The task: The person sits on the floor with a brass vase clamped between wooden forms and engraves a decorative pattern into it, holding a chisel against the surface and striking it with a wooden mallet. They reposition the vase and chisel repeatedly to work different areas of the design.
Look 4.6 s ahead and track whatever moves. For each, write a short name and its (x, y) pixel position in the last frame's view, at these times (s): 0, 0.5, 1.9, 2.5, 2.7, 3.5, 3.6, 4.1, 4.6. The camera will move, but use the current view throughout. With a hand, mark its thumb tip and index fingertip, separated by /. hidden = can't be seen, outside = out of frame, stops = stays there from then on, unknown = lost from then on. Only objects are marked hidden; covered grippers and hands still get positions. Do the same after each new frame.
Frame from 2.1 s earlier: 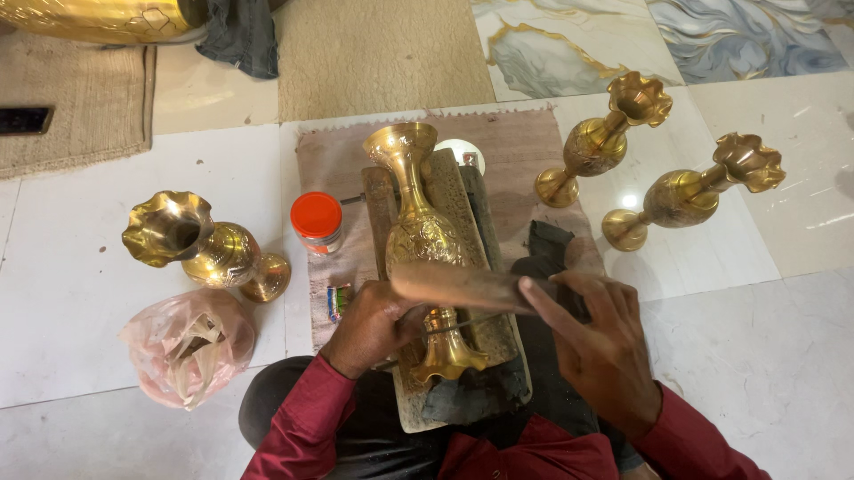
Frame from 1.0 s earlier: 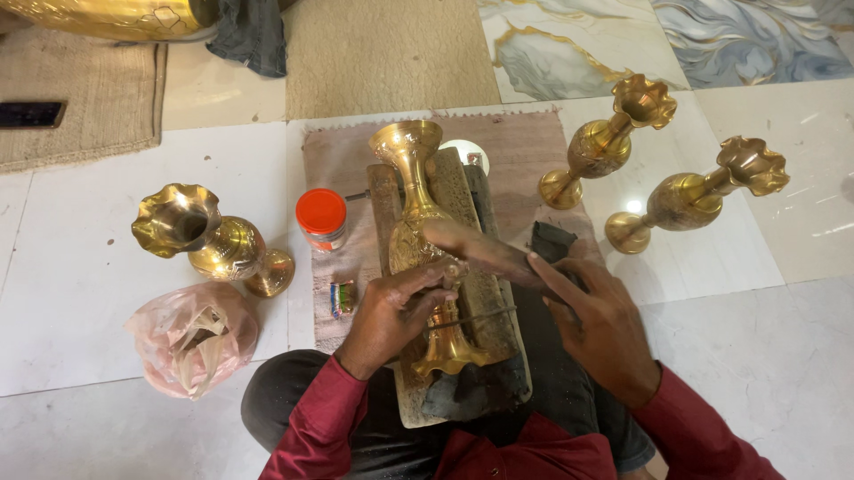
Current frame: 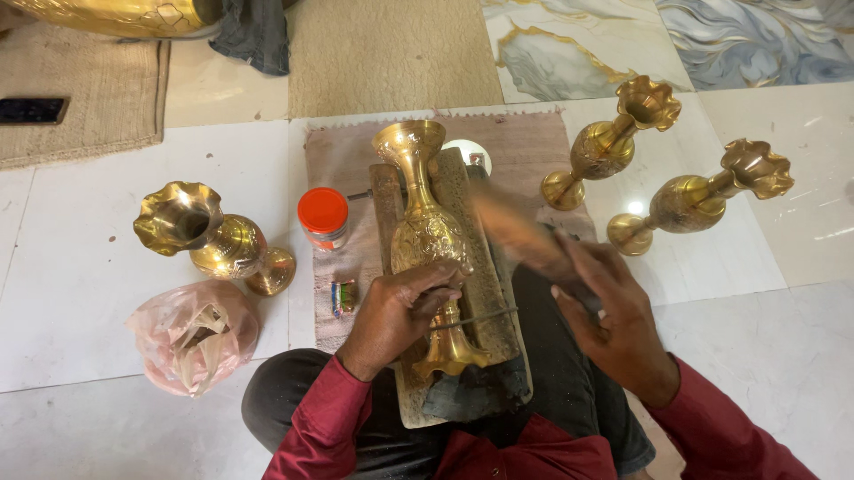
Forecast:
wooden mallet stick: (539, 251) (528, 250) (478, 252) (453, 264) (448, 264) (405, 260) (435, 263) (514, 280) (525, 291)
small engraving chisel: (455, 277) (450, 278) hidden hidden hidden hidden hidden (477, 275) (486, 290)
left hand: (453, 297)/(458, 272) (445, 301)/(451, 278) (432, 300)/(436, 282) (426, 300)/(431, 283) (425, 297)/(426, 280) (421, 300)/(421, 280) (420, 299)/(421, 283) (462, 288)/(481, 264) (443, 298)/(489, 280)
right hand: (559, 293)/(565, 233) (559, 293)/(561, 236) (537, 291)/(519, 229) (550, 279)/(490, 244) (548, 280)/(479, 243) (505, 275)/(442, 225) (537, 283)/(465, 243) (555, 325)/(543, 275) (574, 343)/(563, 295)

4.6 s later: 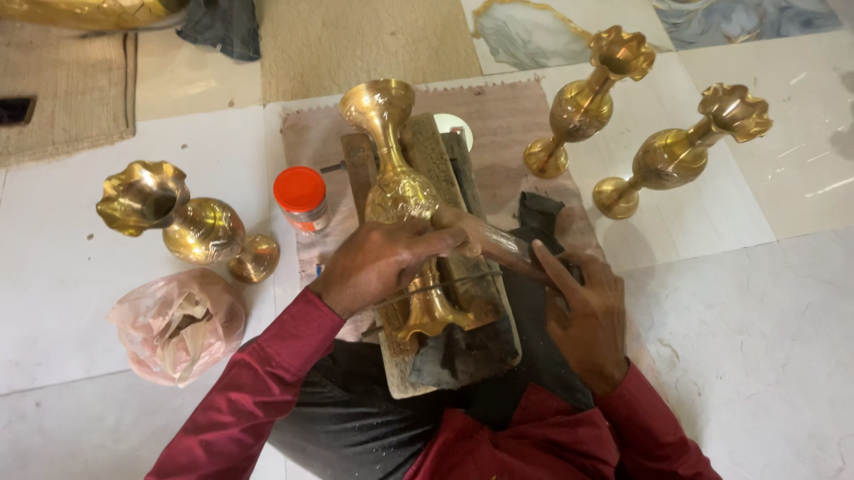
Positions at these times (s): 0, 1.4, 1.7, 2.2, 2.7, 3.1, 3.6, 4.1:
wooden mallet stick: (504, 249) (537, 266) (542, 263) (561, 270) (531, 278) (553, 285) (517, 273) (517, 281)
small engraving chisel: (463, 248) (452, 247) (458, 251) (450, 254) (444, 254) (447, 259) hidden hidden
left hand: (420, 260)/(464, 237) (423, 264)/(458, 241) (424, 262)/(456, 245) (420, 263)/(448, 243) (410, 266)/(445, 243) (405, 268)/(446, 245) (401, 271)/(443, 244) (402, 271)/(432, 250)
right hand: (557, 298)/(542, 247) (570, 304)/(571, 265) (577, 302)/(586, 263) (577, 298)/(599, 259) (578, 301)/(575, 271) (575, 301)/(586, 269) (576, 301)/(557, 273) (572, 297)/(560, 277)

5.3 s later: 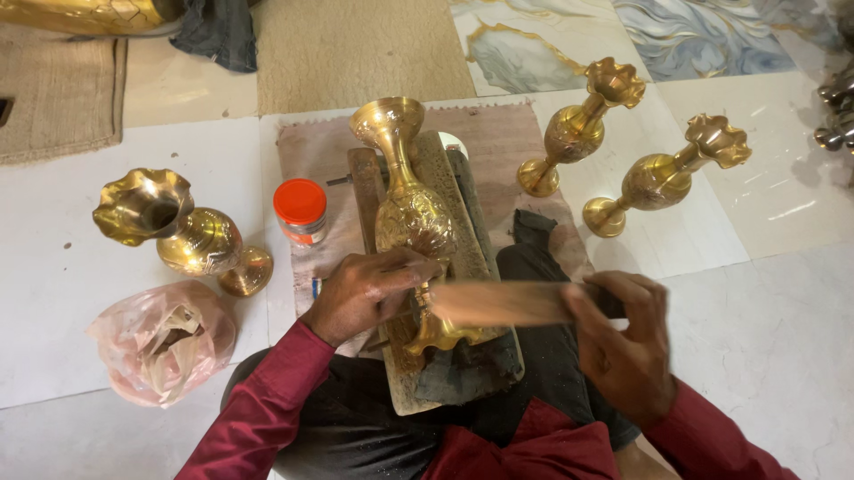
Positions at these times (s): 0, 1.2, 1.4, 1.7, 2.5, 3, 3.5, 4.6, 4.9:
wooden mallet stick: (523, 303) (510, 294) (505, 296) (518, 282) (447, 400) (471, 319) (519, 267) (519, 230) (559, 202)
small engraving chisel: hidden hidden hidden hidden (404, 359) (456, 376) (358, 285) (462, 234) (465, 233)
left hand: (409, 286)/(437, 269) (402, 293)/(431, 274) (400, 289)/(432, 272) (393, 279)/(413, 274) (410, 355)/(408, 343) (433, 362)/(439, 345) (379, 302)/(368, 299) (457, 258)/(464, 222) (460, 253)/(469, 219)
right hand: (579, 309)/(567, 286) (593, 311)/(557, 290) (575, 304)/(547, 288) (580, 311)/(561, 279) (468, 346)/(475, 336) (479, 333)/(489, 326) (501, 317)/(502, 290) (550, 269)/(548, 217) (569, 252)/(572, 195)

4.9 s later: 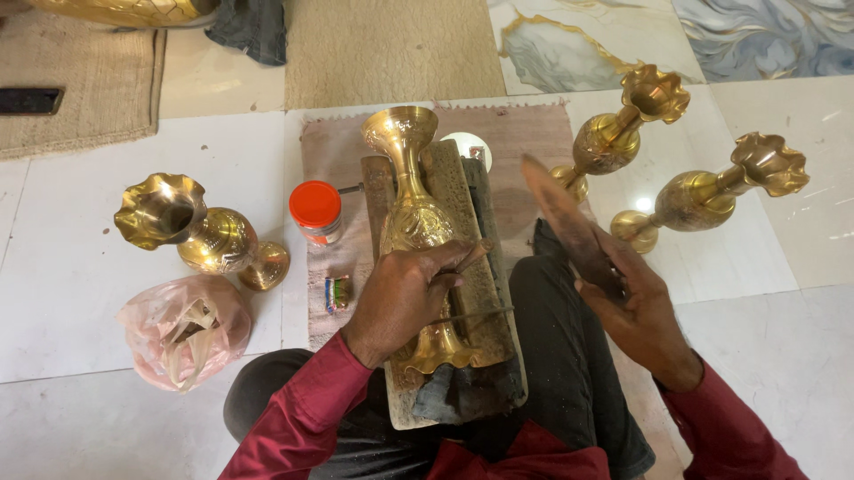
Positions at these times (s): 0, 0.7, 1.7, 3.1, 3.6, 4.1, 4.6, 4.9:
wooden mallet stick: (574, 229) (587, 237) (563, 254) (544, 254) (548, 245) (577, 230) (561, 233) (516, 254)
small engraving chisel: (468, 259) (468, 259) (467, 257) (451, 262) (444, 267) (442, 272) (434, 274) (433, 270)
left hand: (461, 279)/(473, 245) (456, 281)/(467, 246) (454, 284)/(465, 247) (444, 292)/(455, 254) (439, 291)/(449, 253) (436, 291)/(445, 259) (426, 295)/(437, 261) (430, 293)/(435, 263)
right hand: (581, 284)/(588, 224) (592, 286)/(601, 224) (596, 295)/(580, 243) (600, 283)/(581, 244) (594, 283)/(583, 233) (585, 283)/(596, 216) (583, 275)/(583, 227) (585, 285)/(551, 246)

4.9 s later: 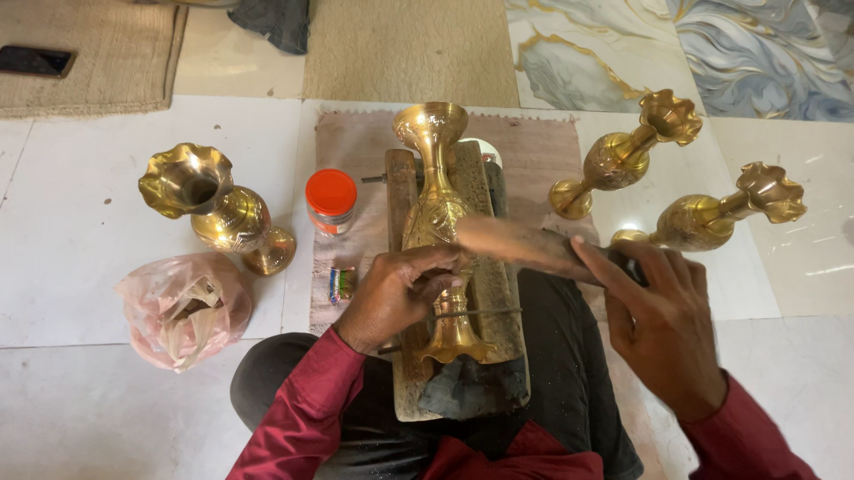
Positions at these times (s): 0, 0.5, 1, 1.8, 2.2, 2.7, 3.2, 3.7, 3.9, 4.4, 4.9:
wooden mallet stick: (544, 252) (538, 290) (548, 307) (629, 341) (579, 318) (606, 311) (580, 308) (583, 310) (579, 307) (588, 315) (646, 327)
small engraving chisel: (459, 263) (482, 254) (525, 281) (529, 288) (527, 292) (529, 280) (521, 276) (519, 283) (515, 277) (516, 285) (508, 281)
left hand: (454, 285)/(462, 255) (475, 281)/(490, 251) (481, 278)/(532, 273) (486, 276)/(537, 280) (490, 287)/(533, 285) (495, 280)/(535, 272) (488, 276)/(533, 269) (486, 281)/(527, 274) (481, 279)/(526, 265) (480, 283)/(524, 278) (471, 285)/(516, 274)
right hand: (610, 288)/(583, 246) (553, 332)/(558, 285) (563, 343)/(567, 301) (589, 359)/(634, 339) (574, 355)/(603, 326) (604, 359)/(635, 324) (595, 357)/(614, 324) (599, 361)/(615, 326) (600, 359)/(617, 322) (607, 361)/(629, 331) (619, 352)/(648, 327)

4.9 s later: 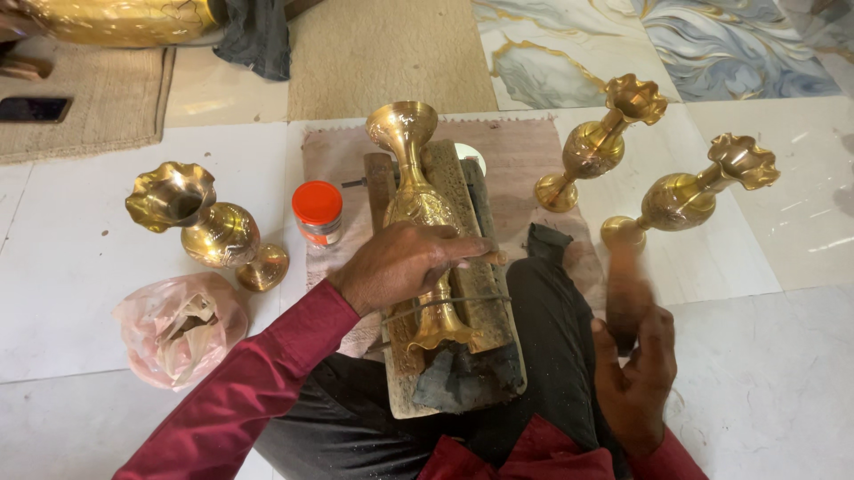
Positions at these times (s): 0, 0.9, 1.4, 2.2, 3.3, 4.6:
wooden mallet stick: (627, 293) (595, 292) (603, 293) (554, 286) (547, 280) (447, 395)
small engraving chisel: (483, 257) (474, 262) (470, 267) (459, 267) (454, 266) (400, 359)
left hand: (447, 266)/(489, 249) (435, 270)/(473, 251) (428, 274)/(471, 254) (424, 274)/(463, 252) (420, 276)/(455, 248) (405, 357)/(393, 332)
right hand: (603, 322)/(629, 293) (594, 322)/(627, 278) (601, 320)/(621, 284) (591, 319)/(598, 281) (590, 309)/(590, 272) (460, 345)/(462, 330)

